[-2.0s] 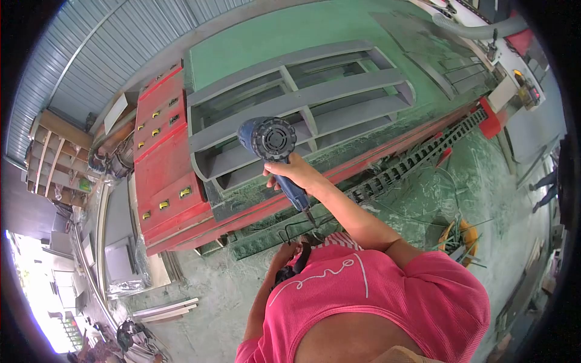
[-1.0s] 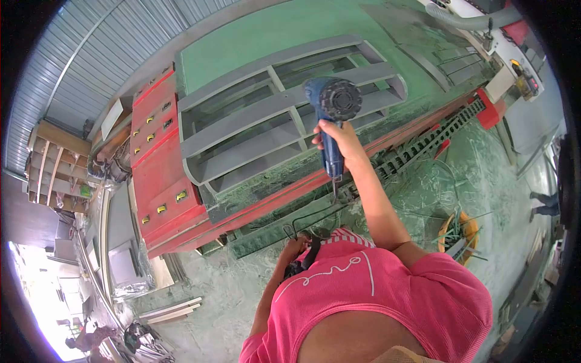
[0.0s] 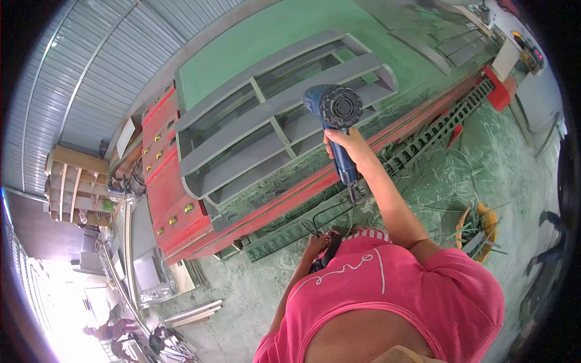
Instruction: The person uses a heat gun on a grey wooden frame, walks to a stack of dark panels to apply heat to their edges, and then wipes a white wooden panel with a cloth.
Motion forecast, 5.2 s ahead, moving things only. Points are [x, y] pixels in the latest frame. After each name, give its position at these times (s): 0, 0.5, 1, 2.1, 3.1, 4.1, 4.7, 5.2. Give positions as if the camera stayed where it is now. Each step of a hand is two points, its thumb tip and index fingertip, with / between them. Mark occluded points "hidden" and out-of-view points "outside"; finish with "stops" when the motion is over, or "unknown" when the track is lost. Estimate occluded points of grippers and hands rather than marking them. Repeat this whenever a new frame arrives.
blue corded heat gun: [336, 120] [344, 117] [369, 90] [403, 86] [407, 101] [404, 107] [385, 120] [335, 139]
left hand: [324, 234]/[329, 238] [333, 235]/[333, 237] [332, 233]/[334, 237] [333, 234]/[338, 235] [334, 238]/[339, 240] [333, 237]/[338, 241] [335, 239]/[340, 241] [330, 242]/[334, 242]
right hand: [328, 132]/[329, 135] [337, 129]/[338, 132] [362, 100]/[362, 108] [397, 92]/[397, 93] [400, 107]/[400, 107] [398, 112]/[398, 114] [379, 128]/[379, 132] [331, 154]/[328, 151]

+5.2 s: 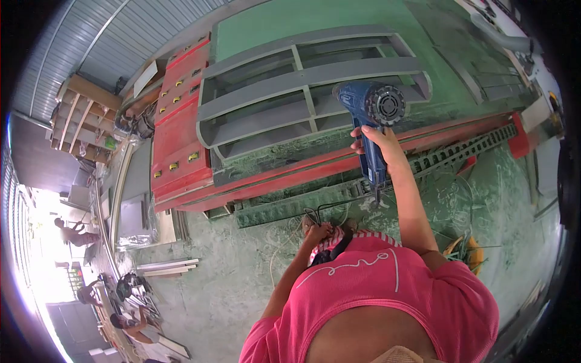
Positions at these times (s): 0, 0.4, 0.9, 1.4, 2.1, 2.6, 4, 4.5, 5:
blue corded heat gun: [371, 115] [366, 124] [367, 132] [352, 138] [304, 137] [298, 134] [287, 138] [284, 131] [262, 125]
left hand: [327, 224]/[331, 225] [327, 228]/[329, 230] [327, 227]/[330, 231] [331, 205]/[310, 189] [284, 173]/[291, 171] [281, 163]/[288, 161] [275, 166]/[280, 163] [288, 188]/[269, 152] [274, 176]/[276, 157]
right hand: [365, 127]/[361, 125] [360, 137]/[355, 133] [361, 146]/[356, 142] [341, 155]/[339, 148] [292, 150]/[293, 147] [283, 146]/[287, 142] [273, 152]/[275, 152] [267, 146]/[270, 148] [252, 140]/[264, 133]

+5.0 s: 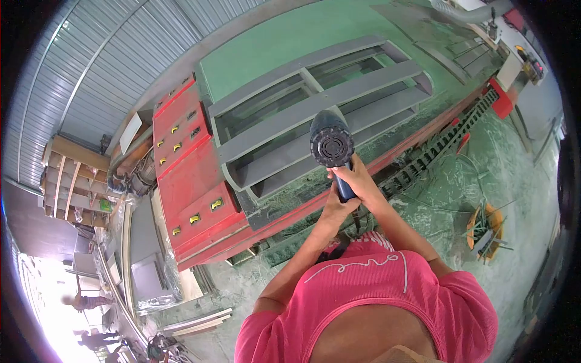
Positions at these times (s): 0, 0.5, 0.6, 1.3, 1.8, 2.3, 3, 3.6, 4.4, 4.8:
blue corded heat gun: [333, 150] [333, 147] [335, 147] [312, 150] [229, 186] [249, 180] [348, 150] [379, 138] [432, 111] [421, 141]
left hand: [359, 199]/[348, 180] [352, 186]/[347, 173] [353, 185]/[347, 170] [334, 189]/[327, 174] [263, 206]/[262, 195] [285, 204]/[280, 193] [365, 187]/[359, 177] [397, 174]/[389, 167] [445, 142]/[429, 135] [446, 171]/[426, 162]
right hand: [334, 166]/[335, 158] [340, 160]/[333, 155] [339, 161]/[333, 155] [313, 173]/[313, 163] [241, 201]/[243, 187] [263, 197]/[264, 177] [354, 168]/[348, 155] [387, 155]/[379, 150] [436, 124]/[428, 122] [432, 156]/[421, 150]

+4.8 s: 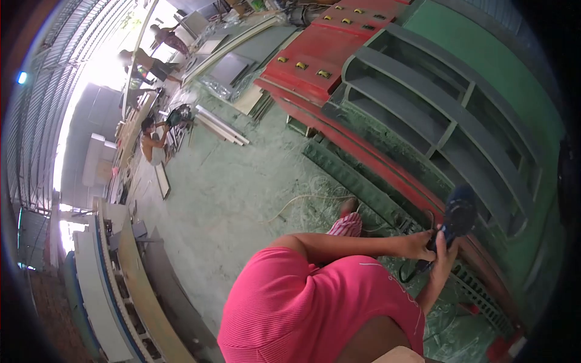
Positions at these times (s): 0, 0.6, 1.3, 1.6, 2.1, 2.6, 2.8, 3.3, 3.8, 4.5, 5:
blue corded heat gun: [457, 218] [402, 220] [321, 208] [327, 205] [442, 238] [503, 252] [498, 241] [465, 165] [406, 115] [346, 83] [352, 90]
left hand: [434, 257]/[439, 235] [377, 257]/[389, 234] [300, 243]/[313, 233] [303, 238]/[319, 226] [406, 267]/[419, 253] [474, 278]/[476, 266] [470, 271]/[471, 258] [443, 213]/[442, 201] [391, 159]/[392, 150] [341, 122]/[344, 120] [346, 128]/[349, 126]
right hand: [445, 233]/[449, 223] [384, 237]/[395, 226] [297, 228]/[328, 218] [300, 239]/[329, 229] [389, 278]/[419, 268] [467, 287]/[476, 272] [465, 277]/[473, 264] [441, 220]/[446, 208] [389, 167]/[397, 157] [342, 128]/[350, 122] [344, 132]/[354, 125]

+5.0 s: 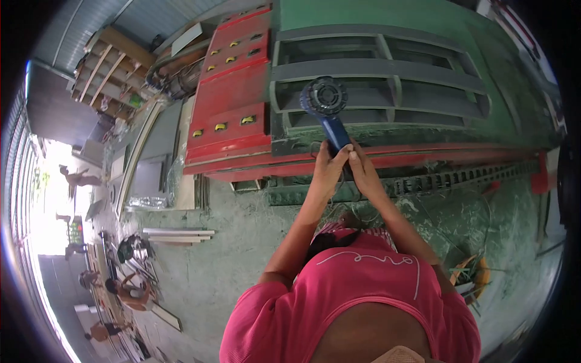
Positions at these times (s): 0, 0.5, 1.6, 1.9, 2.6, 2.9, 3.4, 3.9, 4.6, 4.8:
blue corded heat gun: [327, 107] [399, 105] [418, 107] [424, 123] [424, 128] [428, 130] [480, 118] [510, 84] [488, 80] [436, 62]
left hand: [348, 147]/[345, 143] [399, 151]/[390, 134] [416, 152]/[408, 137] [418, 163]/[412, 147] [417, 171]/[412, 155] [421, 172]/[415, 157] [472, 154]/[465, 144] [505, 113]/[500, 114] [490, 118]/[483, 115] [446, 108]/[438, 104]
right hand: [354, 151]/[347, 139] [401, 159]/[403, 141] [416, 159]/[419, 144] [417, 171]/[420, 156] [417, 177]/[418, 163] [421, 178]/[422, 163] [470, 161]/[469, 151] [514, 121]/[506, 116] [492, 126]/[485, 117] [452, 116]/[443, 105]

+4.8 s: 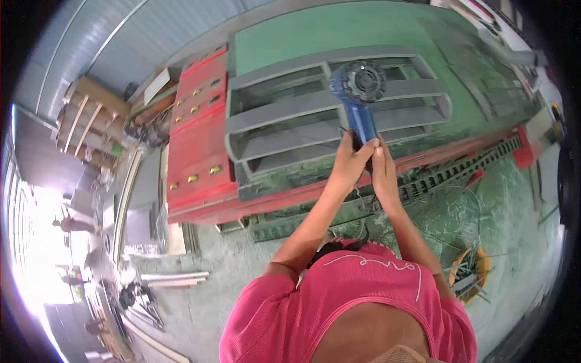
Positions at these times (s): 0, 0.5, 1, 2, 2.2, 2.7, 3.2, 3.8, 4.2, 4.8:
blue corded heat gun: [358, 93] [234, 132] [253, 128] [349, 117] [349, 119] [343, 126] [334, 160] [323, 175] [325, 178] [320, 179]
left hand: [374, 140]/[368, 136] [261, 163]/[262, 162] [273, 164]/[275, 159] [352, 161]/[352, 153] [351, 163]/[351, 155] [345, 168]/[343, 159] [336, 206]/[329, 186] [328, 220]/[320, 200] [329, 220]/[324, 205] [328, 219]/[323, 208]
right hand: [380, 147]/[375, 134] [266, 167]/[267, 155] [279, 170]/[282, 157] [353, 171]/[361, 154] [354, 174]/[361, 156] [346, 178]/[353, 162] [343, 211]/[345, 195] [332, 224]/[335, 208] stops

